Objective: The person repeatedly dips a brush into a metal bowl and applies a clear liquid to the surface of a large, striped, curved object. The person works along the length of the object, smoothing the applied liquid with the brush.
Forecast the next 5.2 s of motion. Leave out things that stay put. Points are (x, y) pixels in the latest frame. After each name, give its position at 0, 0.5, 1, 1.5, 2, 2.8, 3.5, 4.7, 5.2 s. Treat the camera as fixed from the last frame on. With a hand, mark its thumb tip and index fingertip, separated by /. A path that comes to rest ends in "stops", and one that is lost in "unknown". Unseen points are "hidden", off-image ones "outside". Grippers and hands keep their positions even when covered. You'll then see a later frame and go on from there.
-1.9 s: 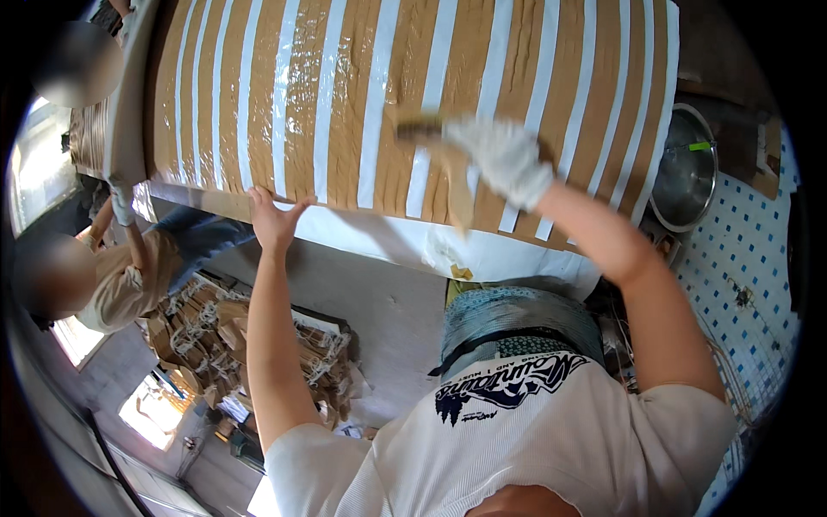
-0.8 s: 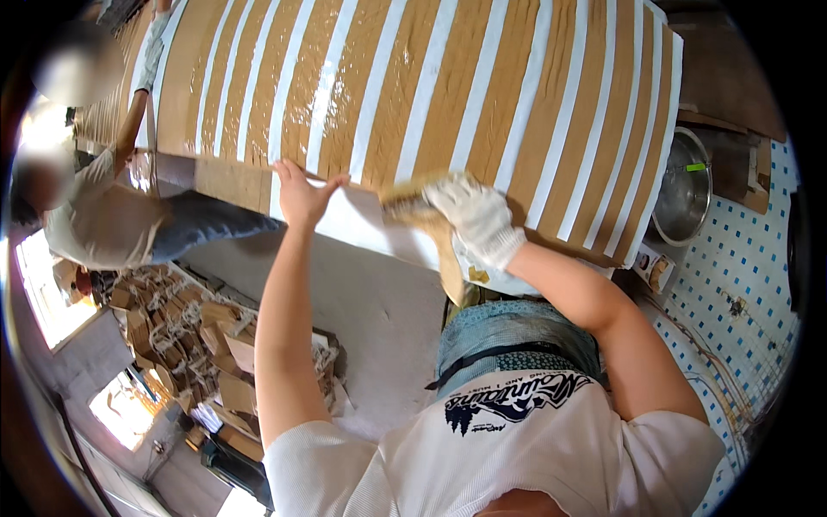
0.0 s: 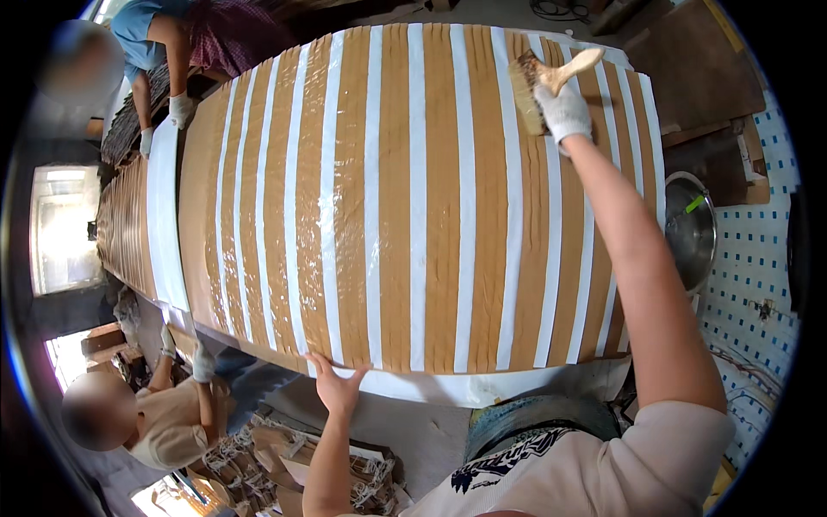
wide wooden-handled brush: (540, 85) (372, 45) (459, 66) (571, 144) (351, 256) (388, 319) (637, 343) (500, 383) (433, 334)
left hand: (369, 368)/(311, 351) (365, 377)/(310, 358) (367, 372)/(311, 354) (372, 365)/(312, 351) (368, 357)/(309, 345) (367, 355)/(308, 342) (410, 366)/(402, 361) (375, 354)/(371, 358) (378, 369)/(372, 373)
right hand: (526, 84)/(533, 85) (365, 52)/(382, 73) (457, 74)/(466, 88) (567, 146)/(574, 148) (363, 270)/(382, 258) (394, 339)/(415, 329) (636, 344)/(632, 350) (504, 393)/(514, 371) (433, 331)/(452, 323)

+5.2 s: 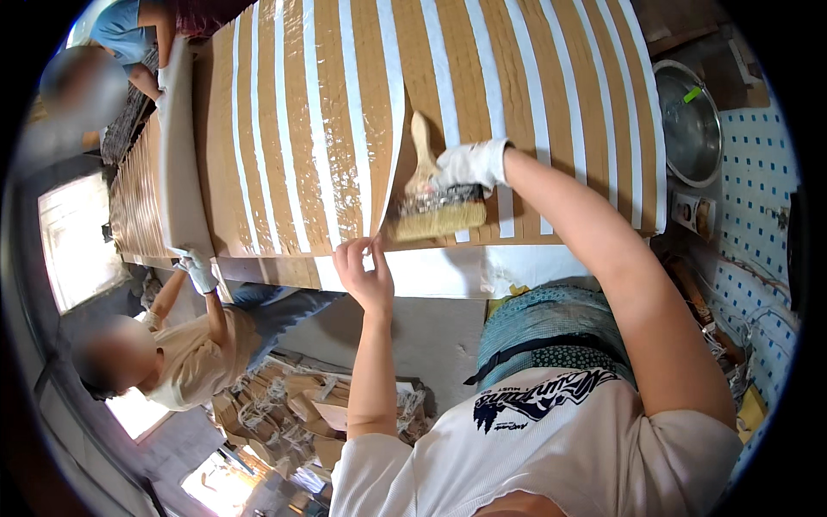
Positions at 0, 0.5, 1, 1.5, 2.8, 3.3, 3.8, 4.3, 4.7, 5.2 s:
wide wooden-handled brush: (432, 200) (578, 224) (656, 212) (706, 153) (685, 137) (535, 187) (502, 97) outside outside outside
left hand: (376, 238)/(370, 243) (411, 244)/(401, 239) (431, 258)/(416, 252) (528, 282)/(511, 275) (470, 250)/(428, 254) (492, 239)/(428, 241) (488, 254)/(428, 253) (487, 266)/(429, 267) (489, 263)/(428, 263) (487, 260)/(428, 257)
right hand: (430, 194)/(450, 190) (587, 215)/(585, 216) (667, 213)/(658, 210) (705, 159)/(703, 169) (693, 141)/(686, 139) (550, 185)/(540, 167) (518, 96)/(522, 87) outside outside outside

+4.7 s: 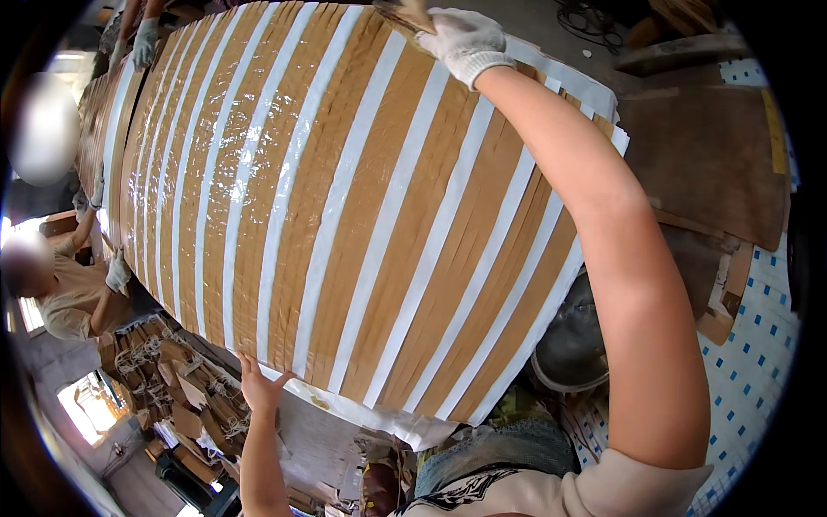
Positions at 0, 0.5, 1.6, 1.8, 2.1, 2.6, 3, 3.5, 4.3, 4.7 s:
wide wooden-handled brush: (407, 13) (387, 48) (315, 323) (326, 396) (352, 314) (461, 41) (431, 63) (382, 0) (358, 165) (348, 324)
left hand: (293, 378)/(246, 356) (293, 374)/(247, 352) (269, 359)/(254, 330) (285, 355)/(256, 333) (295, 359)/(257, 344) (290, 374)/(249, 355) (292, 376)/(249, 356) (293, 374)/(249, 353) (298, 361)/(250, 345) (299, 366)/(250, 337)
right hand: (414, 37)/(423, 27) (389, 55)/(404, 47) (334, 346)/(330, 333) (343, 387)/(335, 376) (353, 325)/(354, 311) (443, 63)/(473, 62) (446, 63)/(463, 48) (369, 18)/(392, 10) (367, 210)/(381, 192) (354, 344)/(355, 329)

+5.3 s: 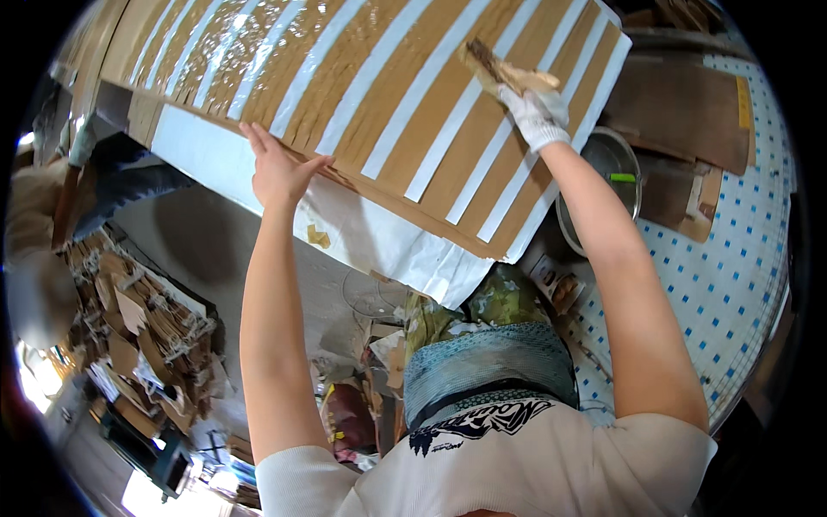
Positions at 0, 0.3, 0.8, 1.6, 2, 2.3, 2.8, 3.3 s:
wide wooden-handled brush: (499, 72) (420, 199) (528, 1) (589, 174) (587, 209) (588, 212) (603, 232) (561, 81)
left hand: (332, 160)/(253, 127) (319, 163)/(247, 127) (316, 185)/(280, 154) (305, 188)/(260, 154) (298, 184)/(255, 154) (300, 185)/(256, 155) (327, 186)/(269, 152) (338, 192)/(275, 153)
right hand: (490, 92)/(497, 92) (446, 188)/(442, 174) (534, 17)/(538, 22) (587, 179)/(584, 171) (585, 212)/(585, 221) (586, 217)/(585, 227) (605, 233)/(601, 241) (568, 96)/(566, 85)

